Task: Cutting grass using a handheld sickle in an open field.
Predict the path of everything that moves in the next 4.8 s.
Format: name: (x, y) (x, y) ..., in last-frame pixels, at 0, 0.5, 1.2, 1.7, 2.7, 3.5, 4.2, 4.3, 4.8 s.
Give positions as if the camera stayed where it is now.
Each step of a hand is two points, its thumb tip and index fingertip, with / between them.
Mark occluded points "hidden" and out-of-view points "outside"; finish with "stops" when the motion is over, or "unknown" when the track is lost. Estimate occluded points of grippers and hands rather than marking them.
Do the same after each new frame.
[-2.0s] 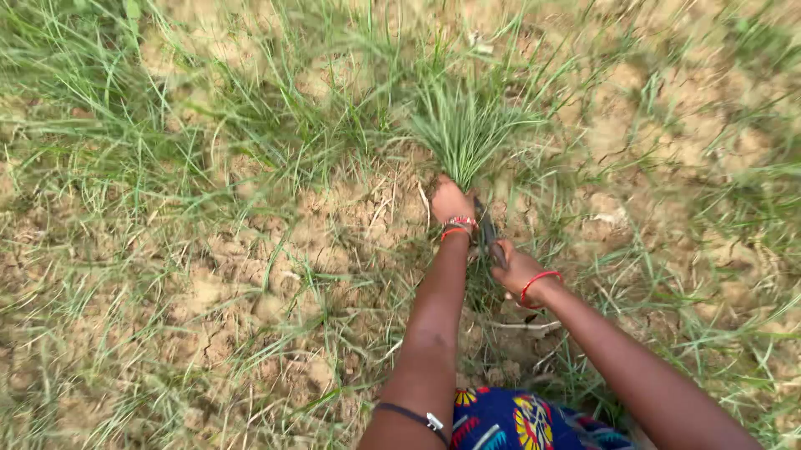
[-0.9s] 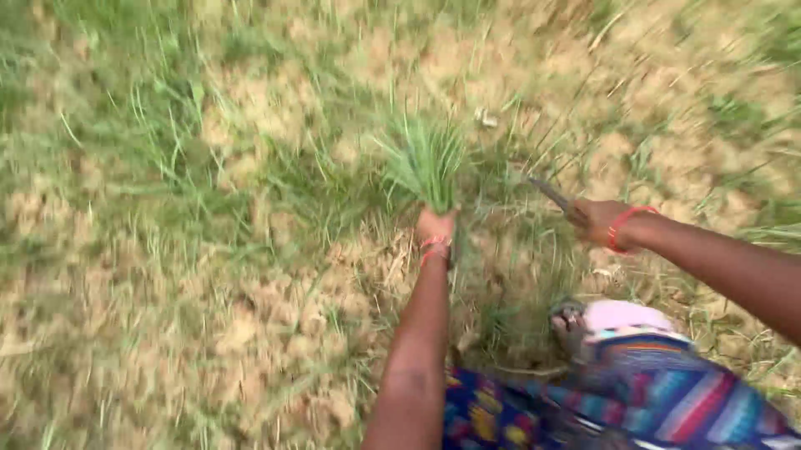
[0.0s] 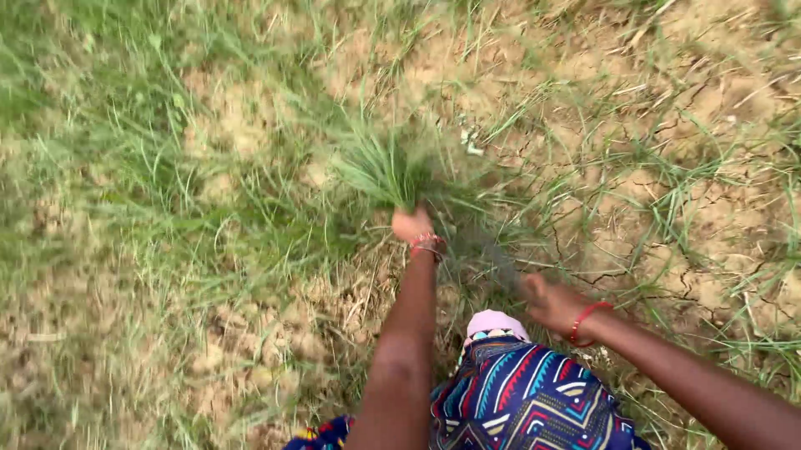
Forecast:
curved metal sickle: (503, 266) (488, 244) (451, 272) (455, 213) (461, 199) (463, 251) (440, 240) (439, 236) (428, 211)
thick bunch of cut grass: (390, 177) (472, 179) (301, 189) (396, 165) (424, 146) (369, 218) (425, 177) (422, 170) (347, 193)
left hand: (423, 196)/(419, 201) (465, 215)/(450, 207) (353, 191)/(345, 191) (421, 196)/(405, 193) (444, 180)/(414, 169) (389, 247)/(389, 247) (409, 213)/(407, 213) (412, 213)/(409, 212) (372, 212)/(357, 218)
right hand: (526, 308)/(521, 276) (498, 281)/(500, 252) (500, 311)/(475, 281) (478, 261)/(475, 228) (472, 245)/(473, 216) (490, 297)/(482, 263) (447, 277)/(450, 253) (449, 276)/(449, 248) (441, 252)/(442, 230)

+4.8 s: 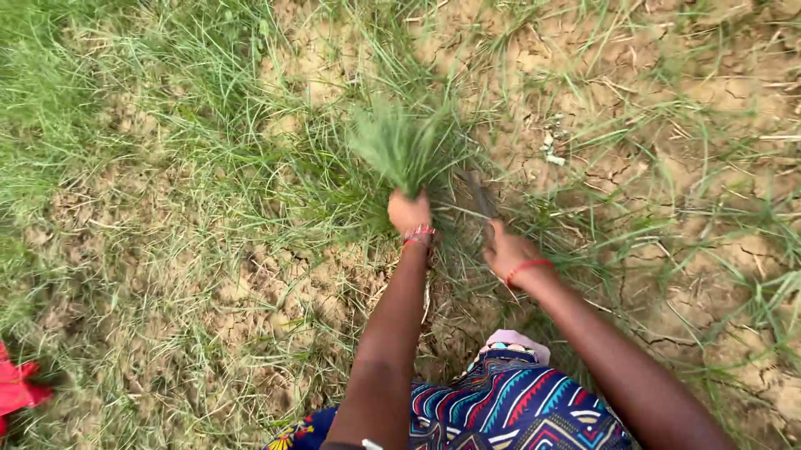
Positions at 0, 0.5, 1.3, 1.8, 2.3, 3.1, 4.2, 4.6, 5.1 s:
curved metal sickle: (483, 202) (463, 209) (453, 235) (450, 237) (469, 266) (438, 251) (441, 239) (426, 231) (419, 232)
thick bunch of cut grass: (403, 160) (442, 140) (388, 192) (376, 200) (395, 204) (379, 203) (375, 185) (376, 179) (387, 178)
left hand: (424, 186)/(407, 189) (437, 178)/(424, 176) (414, 215)/(402, 219) (407, 218)/(402, 224) (413, 244)/(405, 248) (407, 232)/(384, 231) (399, 216)/(378, 217) (392, 211)/(381, 208) (398, 217)/(389, 218)
right hand: (485, 249)/(492, 226) (479, 247)/(485, 225) (473, 276)/(470, 258) (470, 274)/(464, 249) (494, 314)/(488, 285) (464, 299)/(458, 266) (454, 283)/(457, 259) (442, 264)/(448, 255) (436, 263)/(442, 245)

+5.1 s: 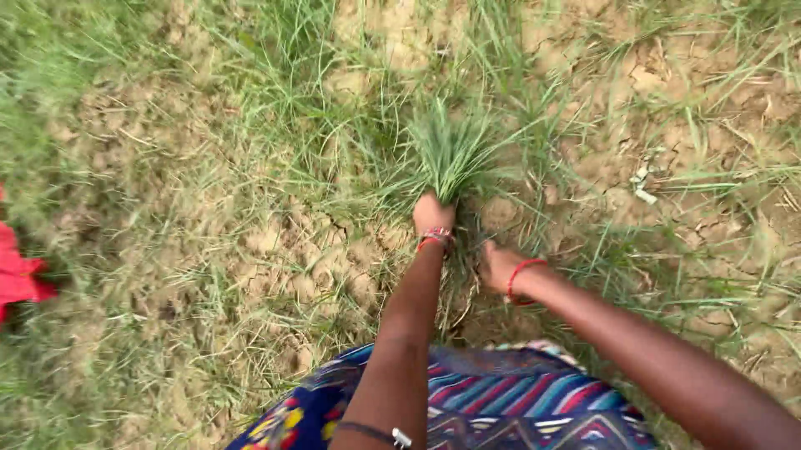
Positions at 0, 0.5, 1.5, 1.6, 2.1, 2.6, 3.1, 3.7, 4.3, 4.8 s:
curved metal sickle: (476, 229) (454, 226) (406, 244) (400, 249) (396, 233) (417, 233) (420, 227) (415, 208) (387, 238) (370, 264)
thick bunch of cut grass: (448, 160) (461, 152) (438, 162) (448, 160) (407, 152) (391, 148) (446, 138) (412, 135) (364, 164) (325, 170)
left hand: (449, 203)/(439, 202) (451, 194)/(440, 192) (426, 201)/(411, 186) (428, 192)/(422, 193) (407, 190)/(390, 180) (408, 183)/(396, 181) (436, 183)/(421, 169) (419, 173)/(408, 170) (378, 200)/(365, 197) (356, 187)/(350, 191)
right hand: (488, 266)/(496, 248) (459, 265)/(468, 244) (390, 279)/(412, 257) (381, 288)/(404, 273) (382, 273)/(400, 253) (401, 271)/(423, 254) (407, 259)/(424, 239) (406, 251)/(420, 234) (372, 278)/(391, 257) (369, 308)/(381, 282)

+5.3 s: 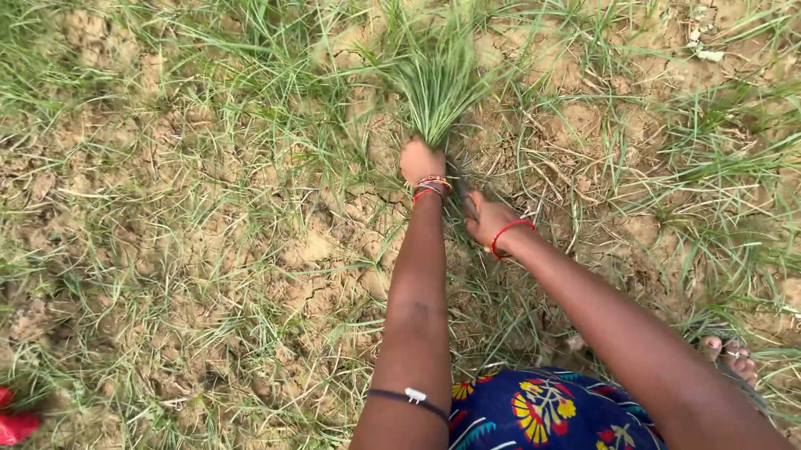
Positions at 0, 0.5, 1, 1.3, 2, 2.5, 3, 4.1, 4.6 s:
curved metal sickle: (459, 188) (492, 209) (468, 216) (468, 215) (466, 247) (437, 220) (403, 197) (390, 199) (447, 194)
thick bunch of cut grass: (436, 106) (377, 180) (404, 164) (396, 175) (370, 166) (405, 147) (303, 162) (344, 133) (337, 139)
left hand: (436, 148)/(419, 144) (412, 213)/(399, 215) (425, 204)/(413, 208) (420, 216)/(409, 220) (397, 200)/(383, 204) (415, 188)/(392, 185) (334, 189)/(325, 188) (369, 166)/(341, 160) (368, 162)/(358, 162)
right hand: (468, 224)/(473, 194) (511, 263)/(513, 231) (491, 272)/(489, 238) (490, 272)/(491, 241) (483, 292)/(483, 264) (455, 261)/(454, 232) (421, 243)/(422, 216) (403, 235)/(406, 206) (456, 250)/(460, 218)

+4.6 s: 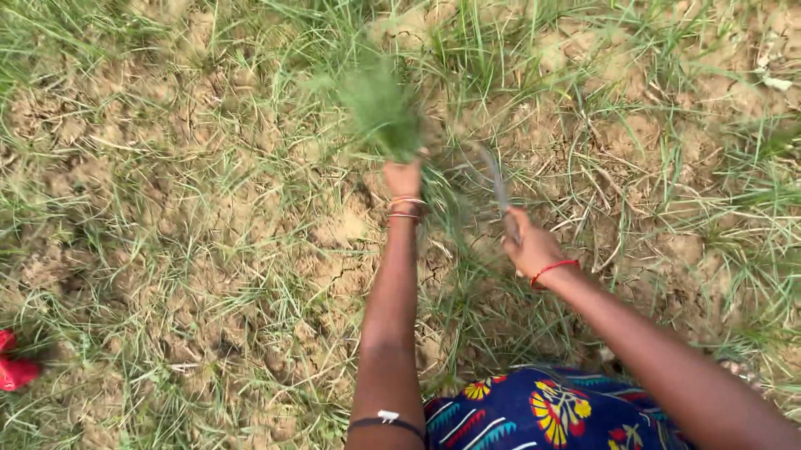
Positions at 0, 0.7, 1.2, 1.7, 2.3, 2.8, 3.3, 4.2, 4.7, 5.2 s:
curved metal sickle: (501, 188) (479, 215) (503, 194) (592, 128) (558, 115) (570, 132) (634, 163) (600, 149) (514, 118) (508, 133)
thick bunch of cut grass: (386, 120) (442, 105) (294, 189) (316, 198) stops
small tuft of cut grass: hidden hidden hidden hidden hidden hidden (509, 74) (485, 92) (488, 67) (431, 102)
left hand: (417, 147)/(407, 146) (453, 151)/(446, 143) (318, 220)/(278, 209) (472, 134)/(475, 124) (533, 93)/(525, 89) (544, 98)/(525, 100) (543, 103)/(529, 95) (507, 113)/(493, 117) (490, 91)/(479, 90) (459, 119)/(434, 124)
right hand: (504, 245)/(510, 214) (485, 254)/(491, 224) (519, 249)/(520, 212) (602, 187)/(607, 158) (561, 173)/(572, 147) (566, 170)/(576, 151) (619, 226)/(636, 198) (601, 200)/(610, 168) (520, 167)/(523, 141) (516, 182)/(518, 158)

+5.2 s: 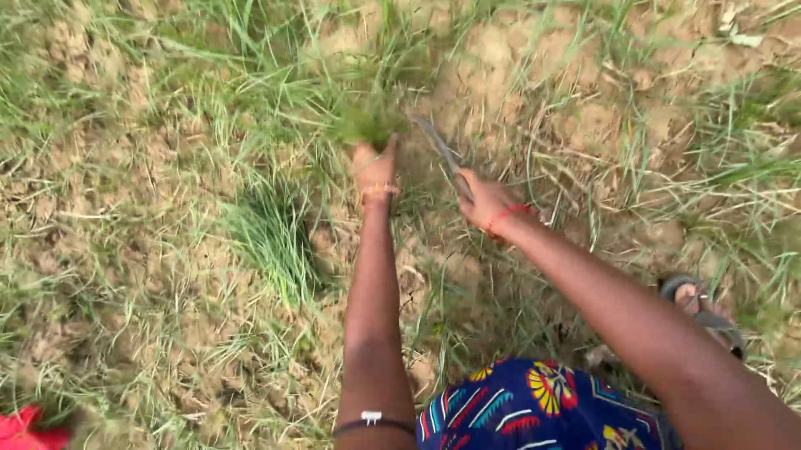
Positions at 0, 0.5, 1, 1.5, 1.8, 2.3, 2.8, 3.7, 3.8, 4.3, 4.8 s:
curved metal sickle: (444, 150) (454, 190) (459, 112) (674, 135) outside outside outside (650, 62) (651, 49) (649, 30) (642, 45)
small tuft of cut grass: (367, 125) (335, 109) (421, 51) (559, 76) (682, 72) outside (621, 103) outside outside outside outside
left hand: (399, 138)/(376, 145) (392, 105)/(385, 111) (428, 81)/(424, 77) (595, 111)/(578, 107) (706, 143)/(668, 116) (615, 71)/(603, 60) (617, 142)/(594, 129) (607, 16)/(590, 32) (609, 33)/(588, 34) (632, 2)/outside (610, 7)/(604, 11)
right hand: (460, 200)/(461, 173) (483, 246)/(474, 209) (471, 164)/(474, 133) (726, 206)/(715, 173) outside outside outside (645, 118)/(653, 94) (645, 107)/(650, 82) (636, 84)/(647, 63) (630, 103)/(647, 70)

